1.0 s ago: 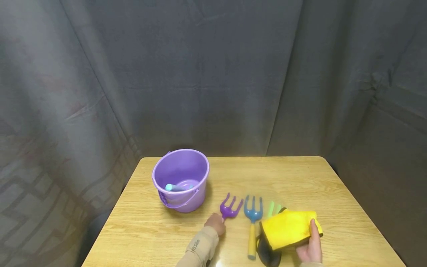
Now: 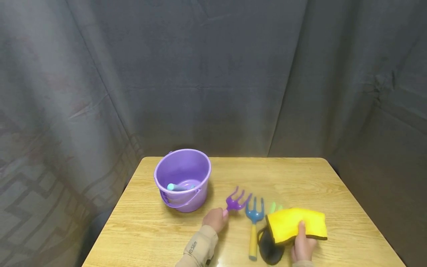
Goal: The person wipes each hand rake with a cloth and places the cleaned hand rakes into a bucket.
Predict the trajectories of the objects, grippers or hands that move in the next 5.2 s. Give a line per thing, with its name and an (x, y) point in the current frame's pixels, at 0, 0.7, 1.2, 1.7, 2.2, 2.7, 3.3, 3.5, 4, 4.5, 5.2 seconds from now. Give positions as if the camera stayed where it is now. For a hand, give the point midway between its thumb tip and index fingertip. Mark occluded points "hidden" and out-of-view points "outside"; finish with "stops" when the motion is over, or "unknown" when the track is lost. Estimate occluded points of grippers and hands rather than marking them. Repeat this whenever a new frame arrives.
purple hand rake with pink handle: (231, 207) (248, 210) (253, 213) (251, 214) (252, 214) (253, 216) (255, 216) (255, 217) (254, 218) (252, 219) (248, 219)
yellow and dark gray cloth: (291, 226) (294, 209) (273, 204) (261, 204) (262, 204) (265, 205) (269, 205) (269, 206) (273, 209) (280, 210) (288, 213)
left hand: (228, 218) (242, 222) (248, 225) (249, 223) (250, 225) (250, 226) (250, 229) (250, 230) (249, 232) (246, 233) (242, 233)
right hand: (311, 222) (301, 205) (270, 205) (259, 210) (263, 209) (266, 209) (272, 208) (274, 208) (279, 208) (290, 209) (302, 210)

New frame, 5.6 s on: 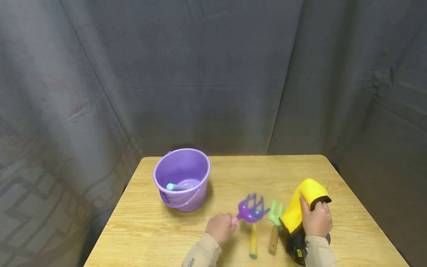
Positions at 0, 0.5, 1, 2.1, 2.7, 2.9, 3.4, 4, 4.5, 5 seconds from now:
purple hand rake with pink handle: (243, 215) (246, 214) (248, 216) (248, 220) (255, 223) (257, 223) (258, 223) (259, 223) (255, 223) (250, 217)
yellow and dark gray cloth: (299, 211) (283, 208) (264, 202) (257, 204) (262, 199) (265, 198) (271, 197) (278, 205) (289, 209) (297, 212)
left hand: (236, 228) (239, 227) (243, 229) (245, 232) (250, 234) (252, 236) (254, 236) (253, 236) (249, 236) (244, 230)
right hand: (312, 208) (291, 202) (263, 207) (258, 216) (260, 209) (263, 207) (270, 203) (282, 198) (297, 197) (307, 198)

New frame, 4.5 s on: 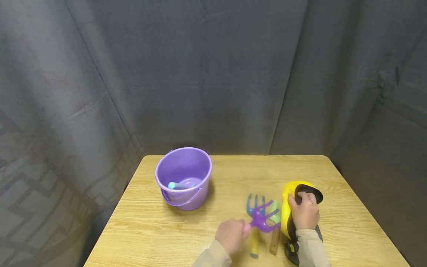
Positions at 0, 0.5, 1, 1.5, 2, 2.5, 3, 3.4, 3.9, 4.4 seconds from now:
purple hand rake with pink handle: (256, 222) (252, 217) (250, 216) (251, 216) (251, 217) (251, 217) (253, 218) (255, 219) (256, 220) (251, 219)
yellow and dark gray cloth: (291, 210) (299, 212) (297, 205) (280, 204) (263, 202) (259, 202) (261, 202) (265, 202) (270, 204) (279, 205)
left hand: (250, 236) (246, 230) (243, 229) (244, 231) (246, 230) (247, 229) (248, 230) (250, 233) (252, 231) (246, 232)
right hand: (299, 198) (309, 199) (307, 194) (284, 195) (263, 203) (259, 207) (260, 204) (265, 201) (271, 199) (284, 195)

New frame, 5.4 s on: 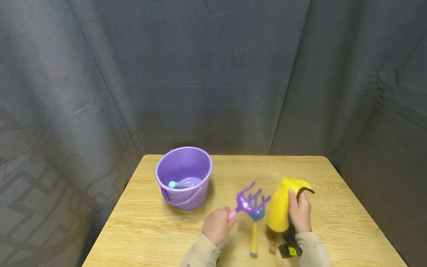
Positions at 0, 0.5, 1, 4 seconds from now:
purple hand rake with pink handle: (241, 207) (243, 204) (246, 195) (261, 215)
yellow and dark gray cloth: (284, 204) (286, 202) (288, 199) (273, 200)
left hand: (236, 222) (238, 219) (242, 210) (259, 230)

